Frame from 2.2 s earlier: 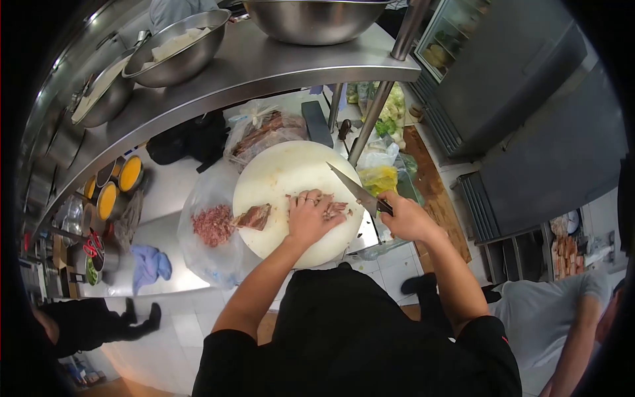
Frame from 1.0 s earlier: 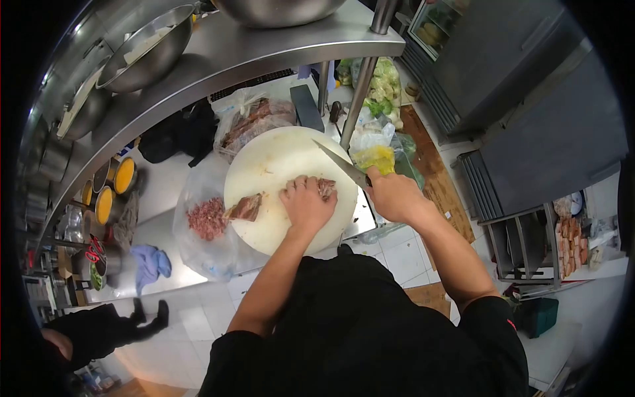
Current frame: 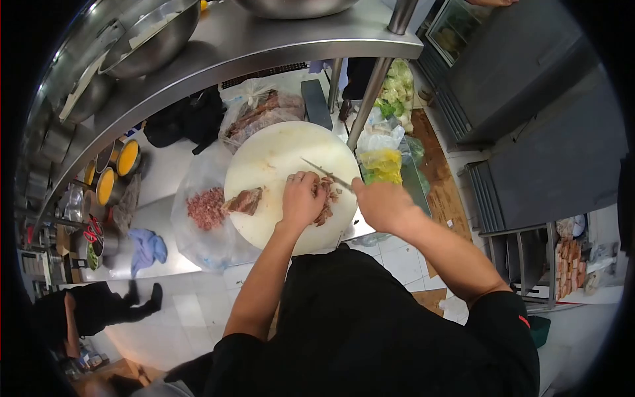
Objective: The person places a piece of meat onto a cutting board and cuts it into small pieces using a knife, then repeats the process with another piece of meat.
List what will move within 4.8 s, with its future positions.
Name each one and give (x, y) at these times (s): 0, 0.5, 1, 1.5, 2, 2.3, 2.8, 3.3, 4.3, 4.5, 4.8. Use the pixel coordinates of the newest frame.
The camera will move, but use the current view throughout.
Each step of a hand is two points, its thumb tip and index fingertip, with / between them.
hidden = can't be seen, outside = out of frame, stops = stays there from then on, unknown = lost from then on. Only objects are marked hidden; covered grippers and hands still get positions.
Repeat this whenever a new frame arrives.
kitchen knife with black handle: (339, 181) (332, 179) (326, 187) (326, 187) (318, 191) (316, 192) (327, 206) (312, 199) (314, 205) (310, 207) (304, 208)
reddish-brown piece of meat: (321, 197) (322, 201) (323, 198) (320, 199) (321, 201) (321, 202) (319, 200) (318, 204) (314, 205) stops
left hand: (319, 184)/(317, 177) (321, 189)/(319, 185) (315, 191)/(312, 187) (310, 193)/(308, 190) (313, 199)/(310, 195) (311, 200)/(308, 196) (305, 203)/(303, 199) (304, 207)/(302, 204) (298, 214)/(296, 210) (300, 215)/(298, 211) (296, 219)/(294, 216)
right hand: (367, 198)/(364, 187) (360, 193)/(357, 184) (356, 198)/(354, 189) (351, 198)/(352, 192) (347, 200)/(345, 192) (345, 200)/(344, 195) (354, 210)/(351, 202) (344, 210)/(341, 203) (336, 211)/(338, 203) (336, 209)/(338, 203) (337, 213)/(336, 208)

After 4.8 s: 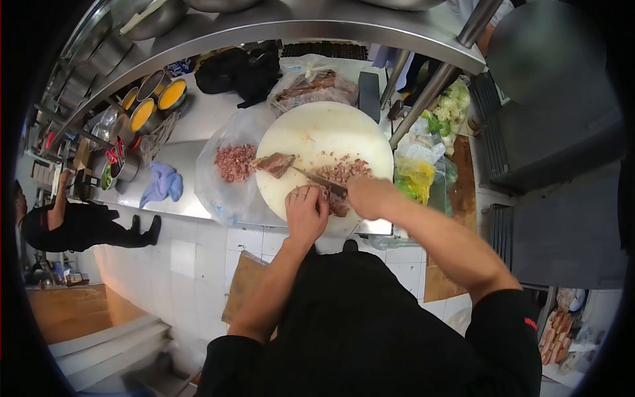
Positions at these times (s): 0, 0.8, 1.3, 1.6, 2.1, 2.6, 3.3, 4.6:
kitchen knife with black handle: (331, 186) (343, 194) (358, 174) (348, 190) (339, 186) (335, 192) (343, 189) (329, 190)
left hand: (321, 194)/(319, 191) (317, 199)/(307, 188) (332, 197)/(309, 169) (327, 199)/(309, 183) (313, 200)/(304, 190) (312, 201)/(310, 197) (331, 204)/(315, 189) (322, 202)/(318, 197)
right hand: (362, 200)/(362, 196) (367, 199)/(367, 188) (384, 193)/(388, 178) (368, 199)/(374, 188) (375, 194)/(371, 187) (363, 194)/(360, 187) (364, 199)/(370, 188) (356, 200)/(354, 192)

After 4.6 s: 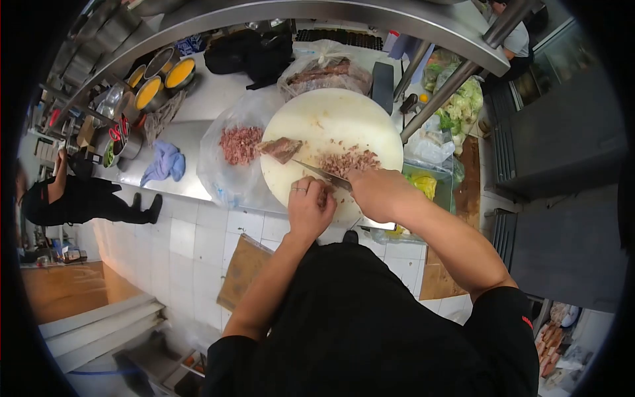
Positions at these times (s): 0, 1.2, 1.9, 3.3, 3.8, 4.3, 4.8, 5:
kitchen knife with black handle: (335, 180) (329, 186) (326, 189) (321, 192) (335, 188) (328, 187) (320, 190) (328, 192)
left hand: (327, 191)/(324, 186) (324, 196)/(321, 187) (319, 200)/(318, 197) (316, 210)/(314, 205) (326, 211)/(315, 197) (324, 200)/(318, 191) (319, 208)/(312, 200) (318, 209)/(311, 200)
right hand: (363, 193)/(361, 184) (360, 193)/(360, 186) (356, 194)/(355, 188) (347, 202)/(350, 191) (357, 196)/(362, 185) (350, 193)/(356, 183) (349, 202)/(354, 191) (350, 199)/(356, 187)

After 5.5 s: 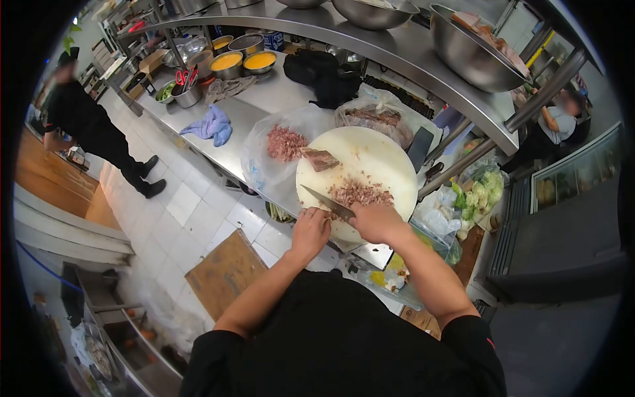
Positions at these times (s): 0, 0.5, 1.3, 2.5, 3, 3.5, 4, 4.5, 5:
kitchen knife with black handle: (336, 207) (331, 207) (393, 190) (369, 187) (368, 179) (354, 181) (352, 186) (350, 187) (335, 194)
left hand: (327, 220)/(325, 212) (324, 219)/(324, 216) (350, 226)/(345, 177) (347, 206)/(354, 186) (344, 199)/(345, 190) (341, 202)/(344, 193) (329, 206)/(334, 195) (325, 206)/(331, 194) (303, 215)/(303, 203)
right hand: (353, 218)/(359, 212) (350, 221)/(359, 216) (402, 205)/(412, 207) (372, 207)/(383, 211) (366, 198)/(377, 201) (359, 201)/(368, 205) (353, 202)/(364, 207) (353, 202)/(365, 205) (351, 210)/(361, 206)

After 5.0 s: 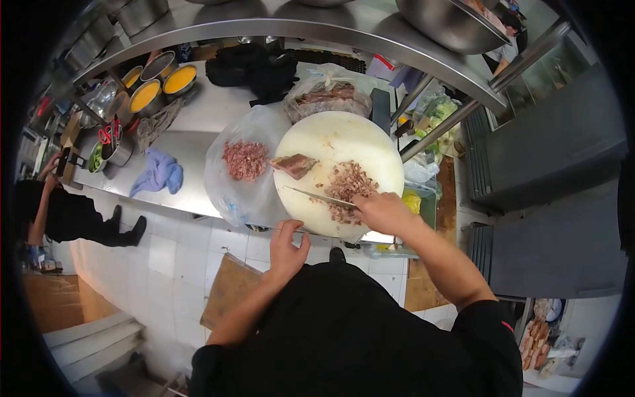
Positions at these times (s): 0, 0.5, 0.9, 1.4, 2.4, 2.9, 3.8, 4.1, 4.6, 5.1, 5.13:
kitchen knife with black handle: (332, 200) (343, 198) (342, 204) (381, 145) (363, 199) (344, 174) (335, 166) (389, 181) (384, 199) (372, 199) (366, 198)
reddish-brown piece of meat: (348, 190) (348, 190) (348, 190) (348, 190) (349, 194) (231, 161) (232, 167) hidden hidden hidden hidden
wedge-shaped chunk of meat: (295, 166) (295, 166) (295, 166) (295, 166) (295, 166) (295, 166) (295, 166) (325, 186) (350, 204) stops
left hand: (306, 233)/(302, 221) (336, 244)/(327, 236) (339, 259)/(329, 253) (376, 228)/(335, 206) (358, 182)/(349, 174) (255, 141)/(240, 137) (281, 151)/(260, 138) (338, 192)/(327, 173) (351, 204)/(347, 193) stops
right hand: (357, 210)/(363, 201) (368, 200)/(366, 192) (368, 203)/(360, 195) (398, 156)/(396, 148) (369, 218)/(365, 215) (361, 195)/(355, 189) (353, 196)/(347, 185) (403, 205)/(394, 191) (410, 212)/(407, 199) (399, 208)/(401, 200) (392, 207)/(395, 199)

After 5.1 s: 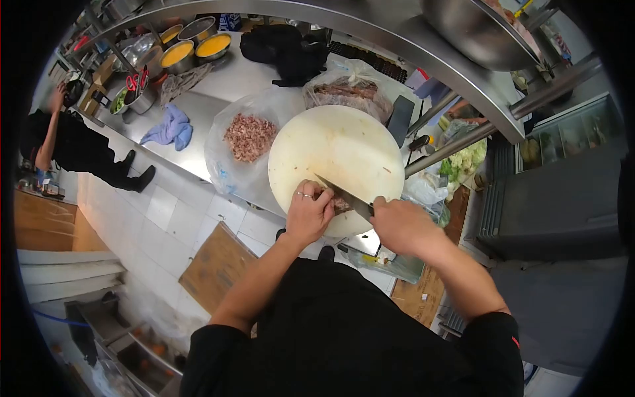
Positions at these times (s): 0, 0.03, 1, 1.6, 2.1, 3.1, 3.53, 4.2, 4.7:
kitchen knife with black handle: (354, 202) (349, 199) (353, 193) (337, 190) (331, 185) (324, 187) (332, 194) (319, 192) (333, 204)
left hand: (331, 200)/(331, 191) (331, 200)/(331, 191) (323, 198)/(322, 188) (322, 198)/(321, 188) (321, 199)/(319, 189) (318, 198)/(317, 190) (317, 204)/(319, 194) stops
right hand: (379, 219)/(385, 211) (373, 217)/(380, 210) (372, 211)/(383, 204) (361, 205)/(370, 199) (353, 200)/(359, 187) (345, 206)/(354, 195) (355, 210)/(359, 190) (341, 205)/(349, 189) (354, 216)/(367, 204)

